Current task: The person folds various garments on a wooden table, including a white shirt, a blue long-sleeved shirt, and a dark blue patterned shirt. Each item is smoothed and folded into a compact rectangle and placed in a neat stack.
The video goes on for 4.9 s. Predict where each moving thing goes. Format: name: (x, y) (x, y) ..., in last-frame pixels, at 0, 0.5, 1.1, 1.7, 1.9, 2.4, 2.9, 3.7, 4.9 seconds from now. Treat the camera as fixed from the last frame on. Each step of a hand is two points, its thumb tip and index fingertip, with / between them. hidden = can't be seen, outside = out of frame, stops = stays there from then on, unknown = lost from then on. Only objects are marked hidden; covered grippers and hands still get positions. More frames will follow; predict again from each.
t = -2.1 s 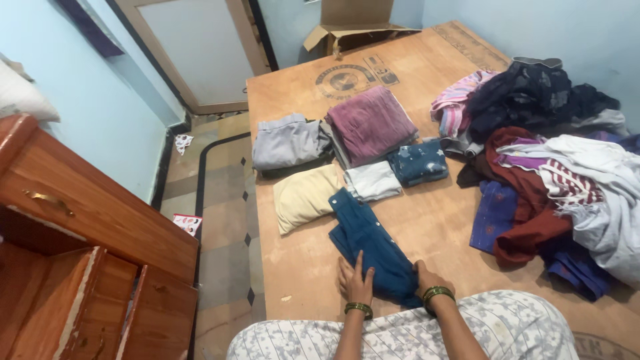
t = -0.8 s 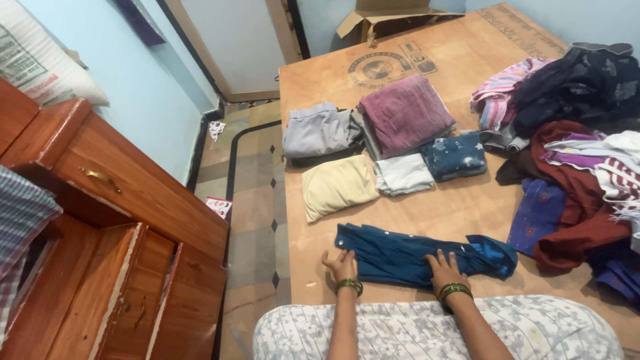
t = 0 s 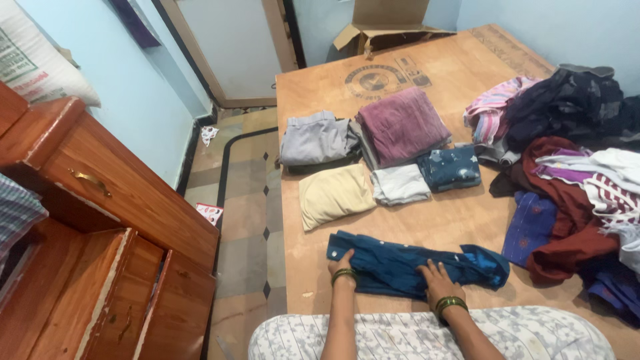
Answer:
teal buttoned shirt: (410, 266) (384, 274) (396, 272) (393, 275) (395, 274) (394, 278) (378, 275) (364, 275) (364, 273)
left hand: (353, 247)/(344, 250) (334, 262)/(313, 260) (354, 283)/(358, 262) (377, 287)/(368, 260) (376, 287)/(368, 261) (377, 290)/(376, 263) (388, 292)/(380, 260) (372, 277)/(365, 256) (397, 313)/(375, 267)
right hand: (428, 292)/(419, 270) (387, 300)/(386, 274) (383, 309)/(377, 282) (411, 266)/(412, 260) (449, 276)/(477, 282) (431, 266)/(445, 264) (416, 271)/(437, 253) (409, 280)/(391, 257) (397, 268)/(399, 265)

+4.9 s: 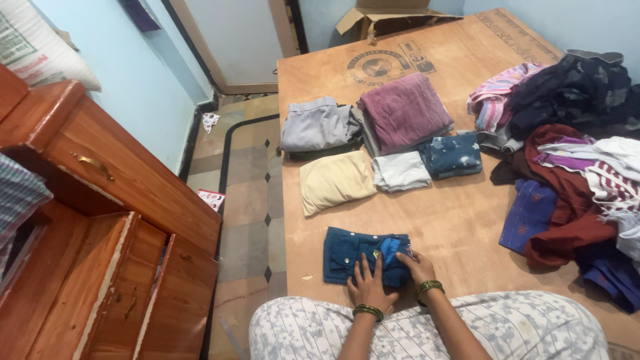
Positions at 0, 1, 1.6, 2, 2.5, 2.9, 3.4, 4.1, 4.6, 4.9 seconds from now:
teal buttoned shirt: (366, 258) (345, 251) (356, 258) (383, 268) (391, 276) (405, 244) (449, 191) (459, 145) (465, 138) (459, 145)
left hand: (397, 298)/(377, 253) (343, 266)/(347, 269) (347, 264)/(340, 262) (366, 262)/(371, 258) (372, 263)/(373, 260) (376, 241)/(376, 236) (441, 193)/(427, 182) (444, 150)/(452, 132) (486, 138)/(476, 113) (486, 148)/(472, 121)
right hand: (398, 254)/(400, 252) (344, 268)/(337, 258) (370, 263)/(377, 245) (387, 258)/(385, 258) (402, 246)/(396, 252) (428, 225)/(419, 228) (477, 184)/(478, 183) (464, 183)/(459, 174) (471, 183)/(464, 179) (467, 186)/(462, 180)

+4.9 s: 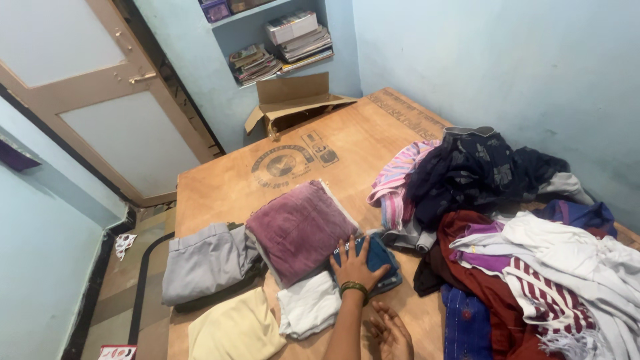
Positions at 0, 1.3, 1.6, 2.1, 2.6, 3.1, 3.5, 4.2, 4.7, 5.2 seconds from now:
white shirt: (535, 236) (535, 236) (535, 236) (535, 236) (551, 277) (558, 274) (486, 265) (373, 359) outside outside
light grey garment: (595, 300) (595, 300) (595, 300) outside outside outside stops
left hand: (390, 268)/(367, 235) (397, 315)/(382, 282) outside/(472, 359) outside outside outside outside outside outside outside
right hand: (388, 315)/(382, 303) (397, 309)/(391, 301) (488, 318)/(489, 305) (594, 354)/(600, 349) outside (617, 343)/(629, 334) outside outside outside outside

